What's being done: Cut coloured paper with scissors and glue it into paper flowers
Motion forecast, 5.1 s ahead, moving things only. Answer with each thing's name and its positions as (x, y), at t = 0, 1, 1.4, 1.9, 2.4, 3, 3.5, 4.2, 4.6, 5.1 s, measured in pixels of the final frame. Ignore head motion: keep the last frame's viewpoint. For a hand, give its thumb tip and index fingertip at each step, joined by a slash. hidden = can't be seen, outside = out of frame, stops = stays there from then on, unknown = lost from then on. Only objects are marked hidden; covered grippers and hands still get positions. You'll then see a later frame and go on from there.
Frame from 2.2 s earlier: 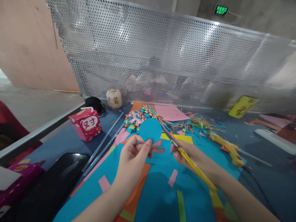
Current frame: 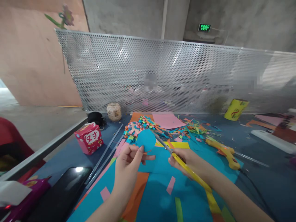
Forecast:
blue paper circle: (147, 140) (147, 141) (144, 139) (145, 140) (145, 141) (146, 142) (143, 142) (145, 144) (146, 146) (147, 148)
left hand: (146, 146)/(140, 153) (144, 146)/(139, 147) (138, 143)/(137, 144) (139, 143)/(137, 142) (138, 143)/(137, 140) (138, 142)/(137, 140) (135, 141)/(135, 138) (137, 142)/(137, 139) (138, 142)/(139, 140) (140, 143)/(142, 141)

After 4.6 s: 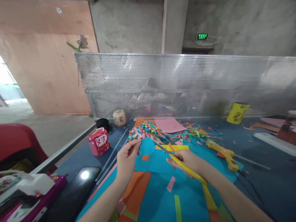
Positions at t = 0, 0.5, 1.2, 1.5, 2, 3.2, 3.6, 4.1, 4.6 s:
left hand: (140, 143)/(141, 142) (143, 145)/(144, 143) (150, 148)/(144, 145) (149, 147)/(143, 149) (149, 148)/(144, 150) (149, 147)/(145, 150) (149, 147)/(145, 148) (146, 145)/(144, 146) (146, 146)/(144, 147)

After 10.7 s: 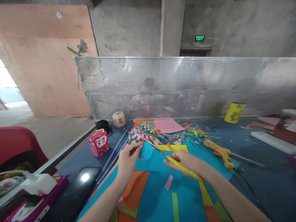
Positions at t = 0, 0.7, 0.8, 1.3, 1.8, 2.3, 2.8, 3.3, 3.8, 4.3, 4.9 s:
blue paper circle: (146, 151) (147, 151) (147, 151) (147, 151) (145, 152) (144, 151) (143, 151) (145, 154) (159, 162) (171, 147) (169, 149)
yellow-handled scissors: (174, 161) (174, 161) (174, 161) (174, 161) (174, 162) (173, 163) (172, 159) (172, 161) (170, 149) (183, 141) (179, 141)
left hand: (142, 146)/(143, 143) (143, 146)/(144, 144) (143, 146)/(144, 144) (144, 145)/(145, 143) (142, 145)/(141, 143) (141, 144)/(140, 142) (141, 145)/(141, 143) (143, 145)/(143, 144) (158, 155)/(157, 152) (152, 168)/(156, 150) (153, 154)/(154, 140)
right hand: (165, 162)/(174, 170) (164, 162)/(176, 168) (164, 162)/(176, 168) (164, 163)/(176, 169) (165, 162)/(176, 171) (163, 164)/(176, 172) (161, 164)/(175, 174) (162, 161)/(172, 172) (161, 158)/(165, 155) (172, 142)/(175, 141) (170, 145)/(174, 143)

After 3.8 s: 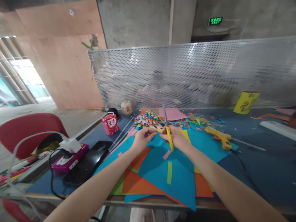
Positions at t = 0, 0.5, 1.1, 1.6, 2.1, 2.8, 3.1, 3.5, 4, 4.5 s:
blue paper circle: (157, 139) (170, 130) (168, 132) (173, 125) (181, 118) (150, 120) (145, 124) (145, 126) stops
yellow-handled scissors: (168, 129) (181, 124) (178, 125) (184, 121) (195, 117) (171, 136) (170, 137) (169, 139) stops
left hand: (156, 133)/(157, 132) (152, 145)/(156, 131) (152, 133)/(154, 121) (178, 112)/(178, 106) (178, 104)/(179, 108) (152, 124)/(151, 121) (147, 127)/(146, 126) (148, 128)/(147, 127) (149, 129)/(147, 129) (148, 129)/(147, 129)
right hand: (159, 136)/(163, 134) (171, 125)/(174, 125) (170, 129)/(173, 127) (177, 120)/(181, 122) (186, 114)/(190, 116) (161, 134)/(165, 134) (160, 138)/(165, 140) (160, 142)/(163, 142) stops

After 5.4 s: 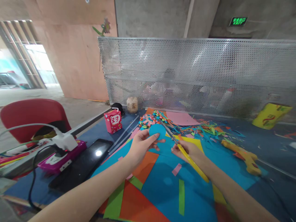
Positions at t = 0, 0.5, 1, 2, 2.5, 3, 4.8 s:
blue paper circle: (157, 132) (157, 132) (157, 132) (156, 130) (154, 128) (154, 127) (156, 129)
left hand: (161, 134)/(160, 134) (161, 134)/(159, 135) (160, 134)/(159, 134) (157, 131)/(154, 135) (156, 130)/(151, 135) (154, 130)/(153, 130) (153, 129)/(153, 132)

